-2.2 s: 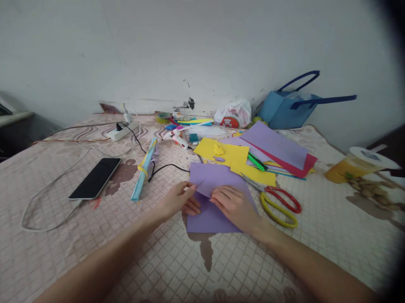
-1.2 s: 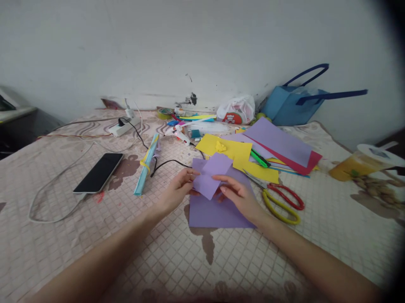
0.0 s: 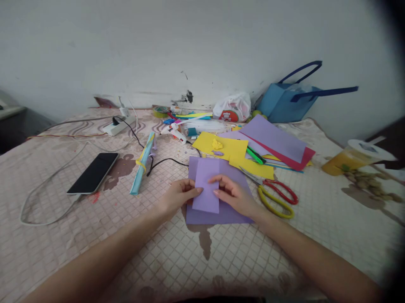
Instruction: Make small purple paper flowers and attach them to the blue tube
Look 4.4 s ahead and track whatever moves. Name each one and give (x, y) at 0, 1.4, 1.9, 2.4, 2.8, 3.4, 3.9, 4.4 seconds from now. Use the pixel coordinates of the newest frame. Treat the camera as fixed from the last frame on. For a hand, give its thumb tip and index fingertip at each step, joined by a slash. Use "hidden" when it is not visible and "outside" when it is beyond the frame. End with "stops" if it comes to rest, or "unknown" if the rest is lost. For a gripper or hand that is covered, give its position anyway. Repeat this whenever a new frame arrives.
small purple paper rectangle: (207, 185) (200, 178) (199, 176) (195, 171) (180, 161) (165, 152) stops
scissors with red and yellow handles: (266, 189) hidden hidden hidden (215, 174) (211, 174) (211, 180) (222, 194)
yellow paper strip: (254, 168) (254, 168) (230, 162) (214, 157) (204, 155) (204, 155) (204, 155) (207, 165)
left hand: (204, 188)/(200, 189) (197, 182)/(192, 184) (196, 181)/(191, 184) (192, 177)/(188, 180) (179, 166)/(175, 170) (164, 158)/(161, 160) (166, 160)/(161, 162) (167, 160)/(162, 162)

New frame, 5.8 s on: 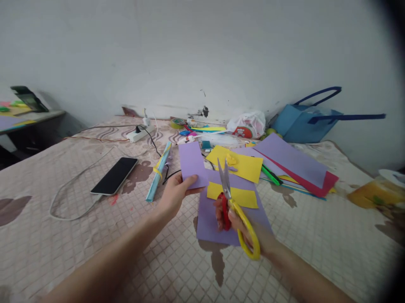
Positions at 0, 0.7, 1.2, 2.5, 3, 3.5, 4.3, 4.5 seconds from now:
small purple paper rectangle: (193, 164) (193, 155) (194, 157) (194, 156) (194, 156) (194, 158) (211, 182) (213, 185)
scissors with red and yellow handles: (231, 208) (225, 206) (224, 205) (225, 206) (225, 205) (224, 205) (260, 189) (261, 190)
left hand: (199, 175)/(199, 173) (200, 166)/(201, 164) (201, 169)/(203, 165) (201, 168)/(202, 165) (201, 168)/(203, 164) (201, 169)/(202, 165) (214, 194)/(210, 196) (216, 199)/(212, 200)
right hand: (223, 212)/(216, 212) (220, 213)/(220, 219) (219, 214)/(217, 217) (218, 212)/(222, 223) (217, 212)/(222, 223) (218, 214)/(221, 225) (261, 194)/(261, 187) unknown

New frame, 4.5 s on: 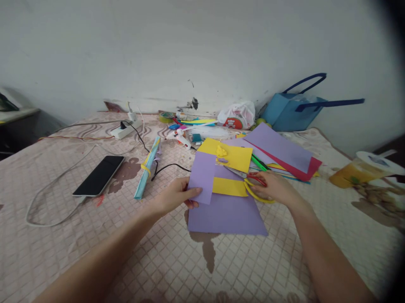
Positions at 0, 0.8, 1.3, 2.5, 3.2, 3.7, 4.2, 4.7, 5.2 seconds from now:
small purple paper rectangle: (202, 178) (214, 203) (218, 211) (220, 186) (214, 204) (214, 202) (210, 202) (210, 201) (208, 198)
left hand: (205, 191)/(201, 193) (209, 189)/(207, 196) (207, 192)/(204, 192) (201, 197)/(205, 190) (196, 215)/(204, 216) (197, 216)/(199, 216) (193, 214)/(194, 211) (195, 215)/(194, 215) (196, 211)/(192, 214)

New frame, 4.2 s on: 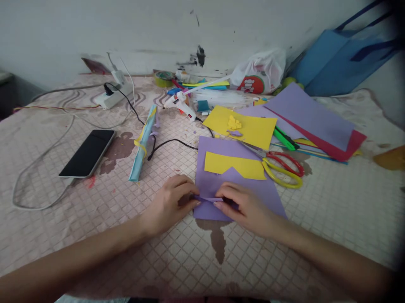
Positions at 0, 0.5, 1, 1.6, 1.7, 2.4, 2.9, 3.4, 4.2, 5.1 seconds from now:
small purple paper rectangle: (220, 187) (220, 185) (217, 181) stops
left hand: (199, 201)/(200, 196) (201, 201)/(200, 201) (202, 196)/(197, 199) (202, 194)/(196, 196) (202, 195)/(196, 196) (209, 235)/(218, 217) (212, 241)/(217, 216) (212, 239)/(217, 216) (197, 194)/(193, 197) (197, 192)/(193, 197)
right hand: (216, 204)/(217, 206) (214, 208)/(224, 208) (215, 196)/(223, 201) (213, 188)/(222, 195) (213, 188)/(222, 195) (213, 189)/(222, 197) (212, 189)/(221, 196) (212, 188)/(221, 195) stops

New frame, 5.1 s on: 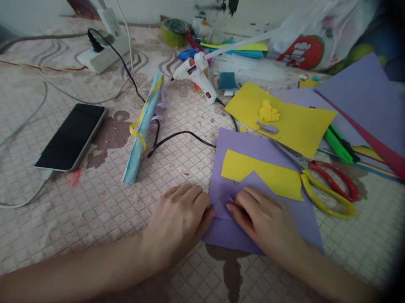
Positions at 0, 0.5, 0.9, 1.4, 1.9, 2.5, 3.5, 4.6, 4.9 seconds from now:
left hand: (211, 210)/(204, 214) (214, 215)/(209, 217) (218, 266)/(217, 259) (214, 263)/(219, 248) (207, 267)/(213, 250) (195, 262)/(206, 251) (206, 211)/(201, 213) (194, 265)/(207, 253) (195, 263)/(204, 258)

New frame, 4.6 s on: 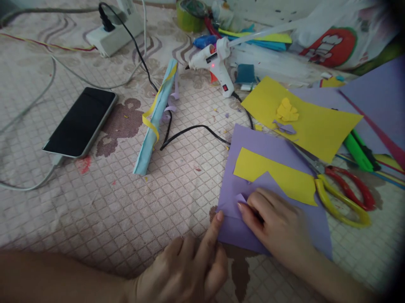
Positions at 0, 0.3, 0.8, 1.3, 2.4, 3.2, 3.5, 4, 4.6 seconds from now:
small purple paper rectangle: (251, 194) (251, 193) (251, 194) (252, 194) (252, 195) (253, 201) (256, 203) (257, 199) (255, 198)
left hand: (205, 261)/(216, 249) (205, 259)/(213, 253) (205, 257)/(210, 244) (202, 258)/(212, 242) (200, 259)/(210, 244) (219, 248)/(221, 244) (219, 247)/(221, 245) (220, 249)/(223, 242) (212, 246)/(218, 244)
right hand: (242, 203)/(255, 218) (243, 203)/(255, 218) (243, 202)/(254, 216) (242, 203)/(255, 216) (241, 203)/(252, 212) (246, 209)/(250, 201) (265, 234)/(251, 215) (255, 237)/(240, 219) (267, 242)/(252, 223)

